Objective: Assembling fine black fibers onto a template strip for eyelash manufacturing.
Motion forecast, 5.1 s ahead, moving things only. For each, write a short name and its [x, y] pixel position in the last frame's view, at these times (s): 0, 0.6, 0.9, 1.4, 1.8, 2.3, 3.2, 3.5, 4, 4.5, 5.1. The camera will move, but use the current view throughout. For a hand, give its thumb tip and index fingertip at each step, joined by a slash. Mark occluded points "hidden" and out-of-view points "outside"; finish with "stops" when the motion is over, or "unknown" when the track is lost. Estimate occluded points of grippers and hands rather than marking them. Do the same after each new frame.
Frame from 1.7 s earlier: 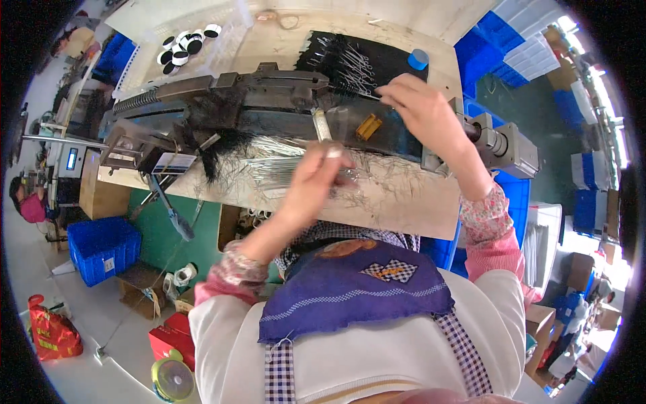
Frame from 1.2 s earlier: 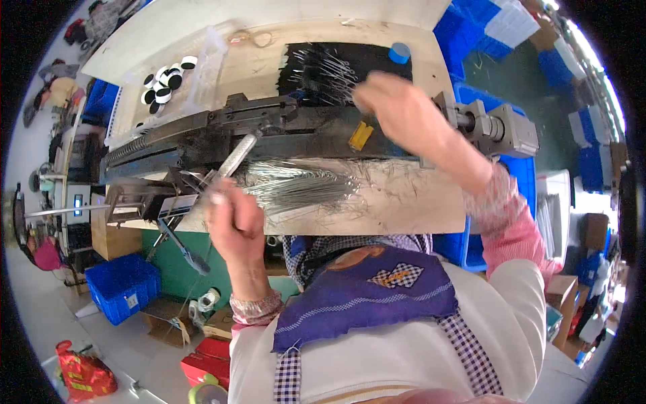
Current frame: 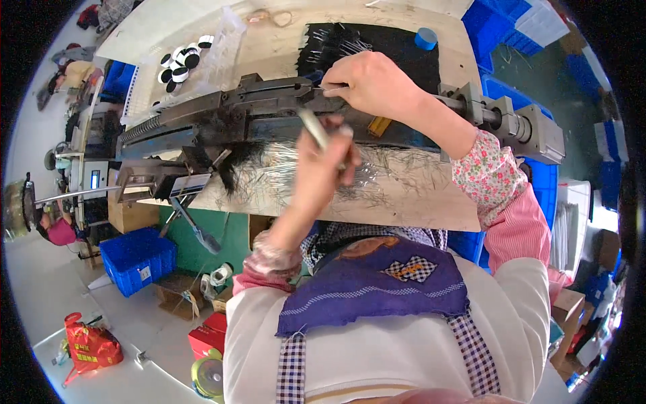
yellow slotted fiber holder: [380, 125] [381, 113] [414, 164] [378, 55] [363, 89] [337, 87] [338, 84] [339, 87] [329, 86] [344, 97] [392, 108]
silver clamp lever: [315, 129] [318, 143] stops
blue-handled cutter lever: [207, 239] [207, 239] [207, 239] [207, 239] [207, 239] [207, 239] [207, 239] [207, 239] [207, 239] [207, 239] [185, 237]
wire brush stem: [331, 88] [359, 87] [359, 87] [359, 90] [367, 86] stops
left hand: [322, 127]/[327, 124] [219, 157]/[230, 156] [331, 128]/[345, 141] [351, 89]/[362, 101] [345, 87]/[358, 98] [300, 85]/[361, 77] [296, 86]/[349, 77] [293, 91]/[346, 76] [288, 103]/[332, 93] [324, 87]/[342, 91] [229, 206]/[204, 190]
right hand: [335, 89]/[333, 82] [398, 105]/[396, 98] [420, 154]/[424, 148] [401, 63]/[384, 51] [362, 78]/[352, 74] [384, 55]/[368, 32] [360, 82]/[353, 74] [355, 73]/[346, 63] [363, 93]/[362, 80] [380, 124]/[374, 105] [440, 166]/[443, 157]

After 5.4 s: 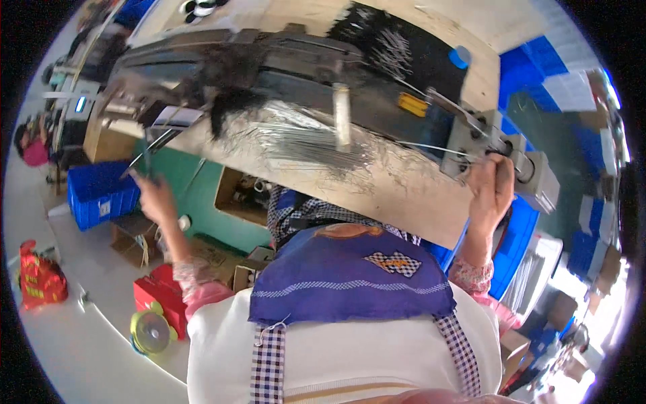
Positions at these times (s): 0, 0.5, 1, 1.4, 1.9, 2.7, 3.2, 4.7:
yellow slotted fiber holder: [412, 104] [412, 104] [412, 104] [412, 104] [412, 104] [408, 128] [405, 139] [374, 70]
silver clamp lever: [342, 117] [342, 117] [291, 69] [263, 87] [253, 88] [332, 105] stops
blue-handled cutter lever: [147, 177] [182, 181] stops
small gray metal comb plate: hidden hidden [403, 95] hidden hidden [369, 98] hidden hidden
wire brush stem: [392, 77] [408, 85] [389, 76] [405, 31] hidden hidden hidden hidden
wire brush stem: [432, 147] hidden hidden hidden [385, 65] [358, 62] [396, 75] [396, 75]
left hand: [161, 176]/[136, 170] [331, 147]/[333, 154] [250, 71]/[262, 65] [405, 117]/[402, 126] [325, 69]/[339, 59] [299, 114]/[301, 123] [225, 104]/[238, 105] [329, 51]/[391, 64]
right hand: [483, 163]/[484, 157] [432, 104]/[425, 94] [419, 102]/[412, 90] [421, 40]/[417, 33] [371, 69]/[374, 56] [383, 100]/[374, 80] [422, 137]/[425, 128] [421, 60]/[411, 38]

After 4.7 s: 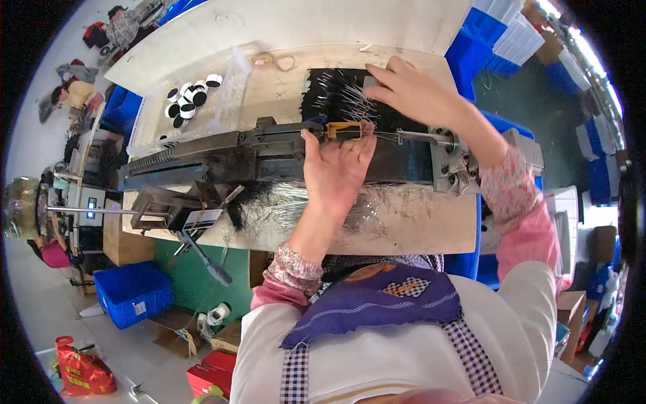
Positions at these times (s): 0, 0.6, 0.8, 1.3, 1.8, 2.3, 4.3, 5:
yellow slotted fiber holder: [345, 130] [344, 132] [344, 130] [340, 131] [339, 130] [360, 141] [375, 166] [375, 166]
wire brush stem: [371, 131] [371, 131] [371, 131] [371, 131] [371, 131] [371, 131] [362, 87] hidden
wire brush stem: hidden hidden hidden hidden hidden hidden [370, 178] [346, 124]
left hand: [304, 130]/[356, 120] [306, 139]/[350, 126] [306, 137]/[352, 124] [302, 138]/[346, 123] [299, 142]/[338, 142] [344, 141]/[352, 141] [367, 190]/[360, 191] [311, 175]/[318, 171]
right hand: [377, 107]/[363, 90] [360, 122]/[351, 116] [375, 126]/[365, 122] [363, 120]/[351, 111] [367, 137]/[367, 125] [396, 200]/[387, 189] [373, 88]/[372, 82] [338, 127]/[338, 118]

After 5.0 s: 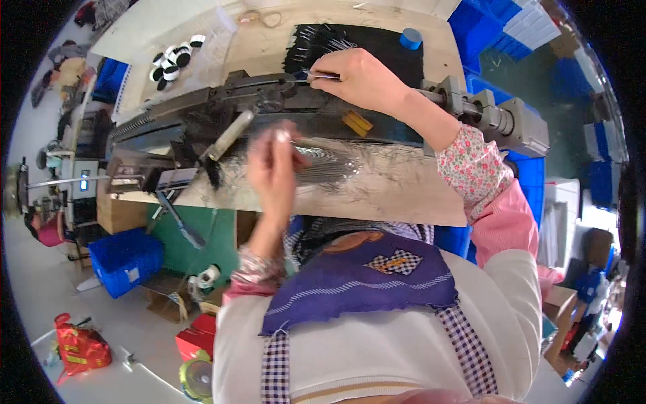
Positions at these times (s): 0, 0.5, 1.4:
yellow slotted fiber holder: [356, 123] [356, 123] [396, 165]
silver clamp lever: [231, 135] [294, 136] [292, 136]
wire brush stem: [325, 78] [330, 81] [338, 87]
left hand: [283, 132]/[292, 127] [312, 140]/[308, 133] [380, 97]/[382, 117]
right hand: [316, 81]/[316, 72] [318, 87]/[316, 82] [397, 159]/[409, 151]

